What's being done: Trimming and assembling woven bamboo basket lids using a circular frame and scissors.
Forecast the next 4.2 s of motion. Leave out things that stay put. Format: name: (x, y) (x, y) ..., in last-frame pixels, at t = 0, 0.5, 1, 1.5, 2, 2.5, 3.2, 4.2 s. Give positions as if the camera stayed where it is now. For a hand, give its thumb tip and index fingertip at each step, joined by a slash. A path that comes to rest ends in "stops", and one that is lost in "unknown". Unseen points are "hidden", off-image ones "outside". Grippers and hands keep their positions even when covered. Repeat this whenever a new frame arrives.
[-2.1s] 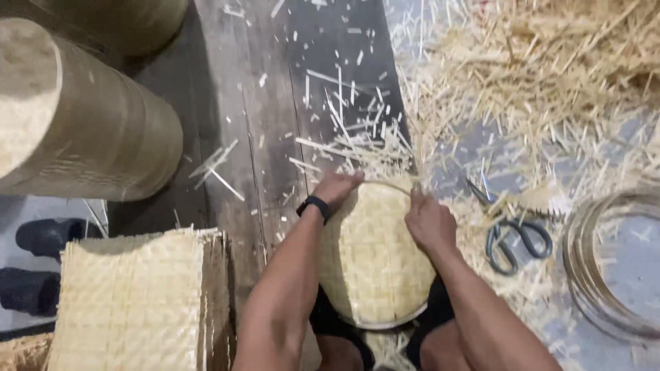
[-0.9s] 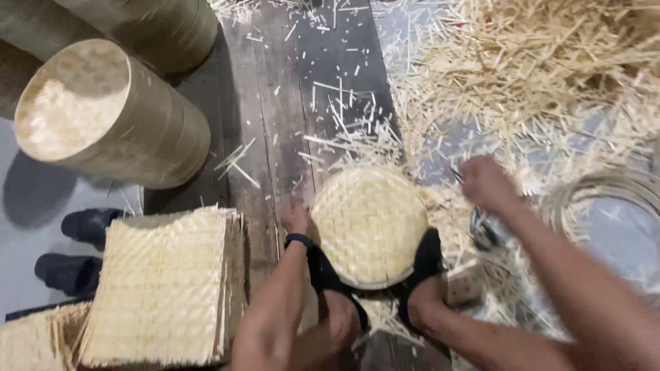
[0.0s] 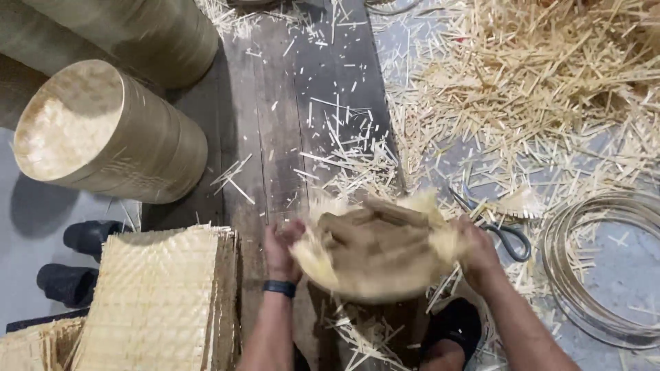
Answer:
round woven bamboo lid on wooden mold: (377, 250) (376, 256) (368, 241) (371, 249) (370, 258) (369, 255) (363, 251) (368, 258)
large metal scissors: (493, 226) (489, 228) (471, 251) (451, 241) (442, 234) (417, 217) (438, 221) (414, 218)
left hand: (270, 219)/(298, 219) (385, 233)/(355, 217) (403, 258)/(393, 219) (399, 279)/(403, 236) (385, 291)/(402, 254) (371, 293)/(400, 266) (374, 283)/(381, 251) (396, 274)/(372, 228)
right hand: (459, 224)/(455, 218) (486, 256)/(506, 239) (467, 266)/(479, 261) (460, 255)/(473, 245) (442, 243)/(462, 233) (432, 234)/(450, 232) (438, 232)/(453, 226) (422, 229)/(442, 226)

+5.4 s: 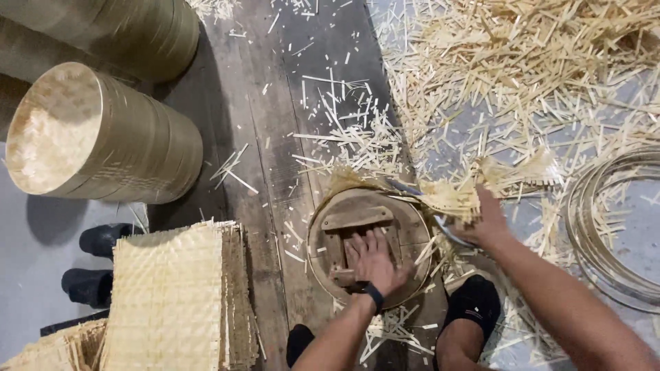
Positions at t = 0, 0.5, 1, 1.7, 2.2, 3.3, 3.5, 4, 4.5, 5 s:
round woven bamboo lid on wooden mold: (369, 247) (372, 248) (371, 251) (370, 257) (370, 255) (372, 254) (367, 254) (375, 256) (371, 259) (370, 262)
large metal scissors: (433, 204) (419, 201) (426, 204) (445, 226) (458, 239) (421, 205) (433, 206) (491, 193) (495, 201) (495, 201)
left hand: (409, 269)/(373, 227) (396, 284)/(380, 233) (371, 279)/(385, 248) (407, 267)/(365, 227) (415, 256)/(366, 219) (410, 279)/(380, 222) (403, 284)/(379, 225) (377, 194)/(374, 187) (399, 205)/(393, 200) (325, 218)/(321, 219)
right hand: (449, 225)/(466, 203) (439, 211)/(450, 197) (437, 215)/(453, 209) (448, 244)/(471, 222) (452, 250)/(469, 241) (438, 218)/(452, 211) (447, 219)/(458, 215) (500, 221)/(516, 208) (424, 258)/(430, 266) (425, 276)/(428, 271)

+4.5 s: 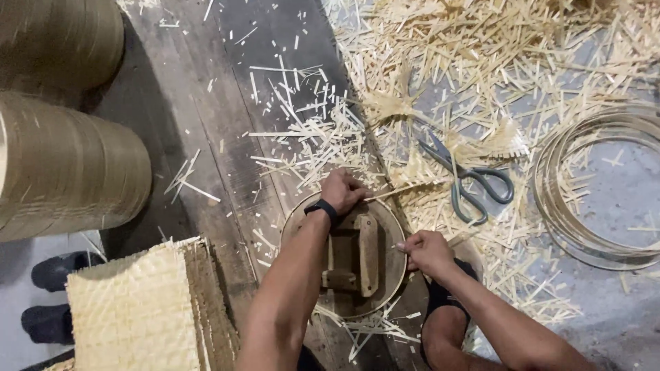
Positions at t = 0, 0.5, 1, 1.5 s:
round woven bamboo lid on wooden mold: (345, 255) (345, 257) (349, 228) (318, 222)
left hand: (367, 196)/(361, 191) (295, 218)/(292, 219) (316, 275)/(306, 277) (294, 271)/(285, 263)
right hand: (399, 245)/(406, 253) (401, 264)/(404, 258) (406, 251)/(411, 252) (344, 226)/(341, 216)

